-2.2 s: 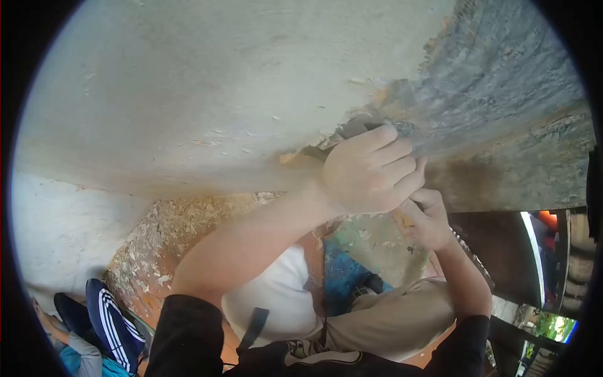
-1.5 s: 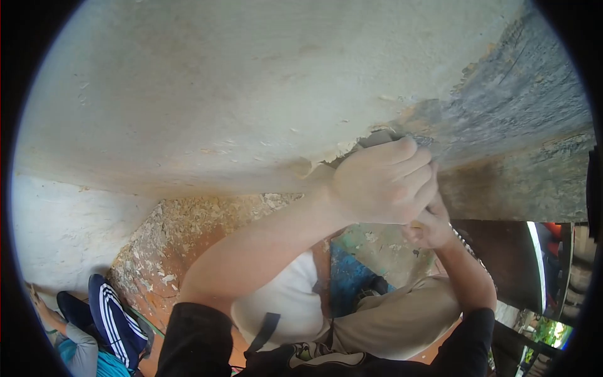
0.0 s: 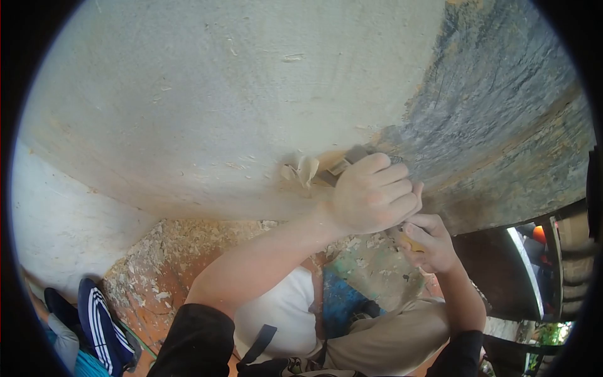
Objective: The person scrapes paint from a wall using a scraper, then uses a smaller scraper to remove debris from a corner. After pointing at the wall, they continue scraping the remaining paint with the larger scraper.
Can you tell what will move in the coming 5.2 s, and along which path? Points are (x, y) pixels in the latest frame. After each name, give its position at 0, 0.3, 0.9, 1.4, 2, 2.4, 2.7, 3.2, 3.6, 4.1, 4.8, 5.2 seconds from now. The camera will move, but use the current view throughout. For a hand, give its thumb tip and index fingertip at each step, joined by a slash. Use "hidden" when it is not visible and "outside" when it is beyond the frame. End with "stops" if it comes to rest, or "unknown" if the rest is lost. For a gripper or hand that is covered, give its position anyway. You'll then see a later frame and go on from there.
metal paint scraper with yellow handle: (347, 162) (332, 160) (344, 161) (361, 166) (352, 164) (317, 155) (358, 163) (314, 153) (339, 154) (363, 164) (366, 164) (303, 158)
left hand: (411, 184)/(396, 203) (383, 189)/(366, 206) (400, 183)/(383, 202) (419, 186)/(403, 204) (415, 180)/(397, 201) (376, 177)/(356, 196) (426, 187)/(407, 200) (384, 174)/(363, 194) (399, 184)/(378, 198) (425, 186)/(408, 203) (425, 192)/(406, 208) (377, 172)/(355, 194)
right hand: (407, 224)/(395, 234) (375, 225)/(378, 246) (390, 223)/(391, 244) (412, 223)/(413, 245) (406, 222)/(411, 243) (370, 215)/(376, 237) (410, 220)/(413, 243) (371, 216)/(375, 236) (386, 218)/(393, 243) (412, 219)/(413, 240) (412, 222)/(409, 243) (370, 212)/(373, 235)

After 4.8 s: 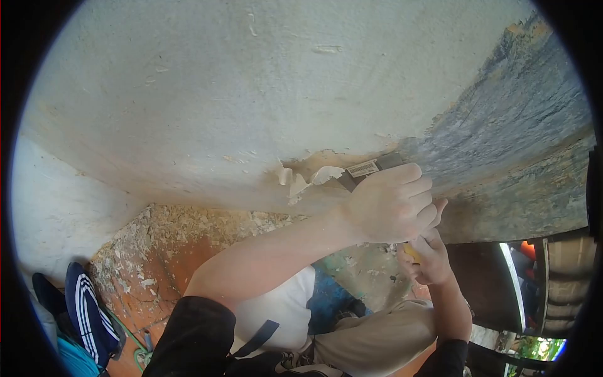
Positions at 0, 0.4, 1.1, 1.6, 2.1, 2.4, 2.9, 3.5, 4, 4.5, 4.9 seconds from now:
metal paint scraper with yellow handle: (371, 168) (307, 155) (309, 159) (338, 160) (346, 166) (306, 160) (344, 164) (339, 163) (297, 155) (297, 158) (353, 169)
left hand: (430, 204)/(409, 219) (385, 180)/(361, 202) (383, 183)/(357, 203) (417, 186)/(391, 208) (421, 186)/(396, 209) (380, 182)/(354, 205) (417, 190)/(394, 211) (411, 185)/(387, 207) (383, 183)/(353, 201) (370, 177)/(342, 193) (423, 195)/(397, 207)
right hand: (411, 231)/(406, 251) (371, 218)/(371, 241) (369, 220)/(371, 243) (395, 226)/(395, 250) (401, 231)/(390, 244) (368, 227)/(372, 250) (402, 228)/(402, 253) (401, 226)/(390, 240) (368, 222)/(366, 236) (362, 214)/(365, 231) (404, 225)/(406, 234)

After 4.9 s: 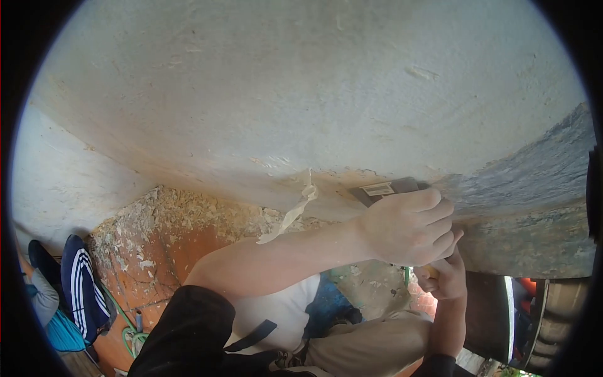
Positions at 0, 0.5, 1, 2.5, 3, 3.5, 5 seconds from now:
metal paint scraper with yellow handle: (384, 189) (329, 169) (330, 164) (370, 182) (331, 170) (327, 162) (325, 168)
left hand: (451, 229)/(424, 238) (427, 214)/(386, 227) (409, 202)/(377, 218) (446, 218)/(421, 240) (418, 205)/(392, 229) (411, 207)/(387, 226) (418, 199)/(385, 225)
right hand: (425, 252)/(424, 261) (394, 243)/(384, 251) (388, 232)/(375, 238) (433, 263)/(422, 246) (410, 255)/(395, 236) (405, 255)/(394, 248) (400, 259)/(409, 247)

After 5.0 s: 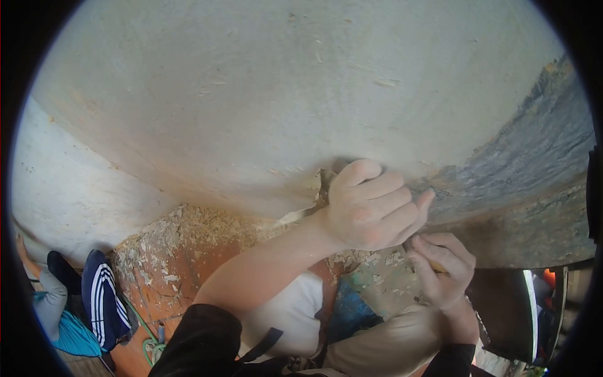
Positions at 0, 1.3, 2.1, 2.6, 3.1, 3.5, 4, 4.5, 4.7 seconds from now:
metal paint scraper with yellow handle: (335, 173) (339, 176) (364, 179) (372, 182) (331, 177) (330, 181) (356, 187) (387, 194) (380, 192)
left hand: (420, 193)/(391, 220) (430, 192)/(399, 226) (446, 204)/(415, 230) (450, 209)/(420, 234) (416, 198)/(393, 224) (409, 208)/(382, 231) (431, 210)/(409, 231) (453, 222)/(430, 241) (452, 220)/(428, 240)
right hand: (411, 254)/(419, 242) (418, 259)/(424, 247) (425, 263)/(433, 251) (428, 270)/(436, 258) (405, 258)/(410, 246) (396, 262)/(401, 250) (415, 264)/(422, 253) (433, 275)/(438, 265) (430, 272)/(436, 260)

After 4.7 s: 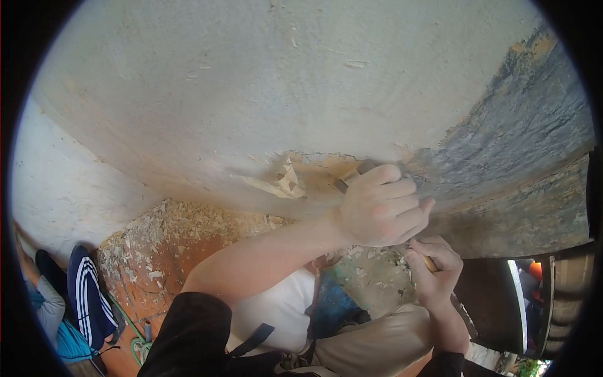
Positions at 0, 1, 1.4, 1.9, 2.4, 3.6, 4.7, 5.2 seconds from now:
metal paint scraper with yellow handle: (354, 174) (329, 166) (318, 167) (337, 173) (343, 173) (324, 162) (315, 163) (333, 165)
left hand: (426, 200)/(403, 219) (402, 187)/(378, 213) (390, 182)/(367, 207) (400, 194)/(379, 215) (406, 194)/(383, 217) (401, 183)/(380, 209) (394, 188)/(373, 213) (400, 191)/(378, 214)
right hand: (409, 255)/(414, 243) (391, 250)/(398, 241) (382, 242)/(387, 231) (395, 255)/(401, 243) (399, 255)/(404, 242) (396, 243)/(398, 230) (383, 250)/(387, 238) (393, 253)/(398, 240)

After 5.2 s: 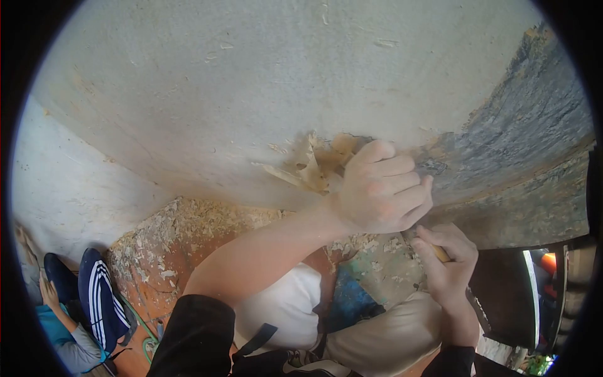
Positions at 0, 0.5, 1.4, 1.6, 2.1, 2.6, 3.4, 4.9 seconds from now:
metal paint scraper with yellow handle: (354, 153) (367, 156) (358, 153) (326, 148) (354, 155) (357, 156) (313, 151) (358, 162)
left hand: (423, 178)/(402, 202) (434, 182)/(415, 205) (435, 170)/(412, 200) (405, 161)/(386, 191) (431, 171)/(407, 199) (430, 174)/(406, 200) (399, 151)/(380, 185) (426, 178)/(407, 199)
right hand: (415, 242)/(420, 229) (423, 244)/(427, 232) (425, 239)/(431, 226) (405, 233)/(408, 219) (419, 243)/(425, 228) (420, 244)/(425, 230) (403, 228)/(405, 212) (418, 237)/(425, 226)

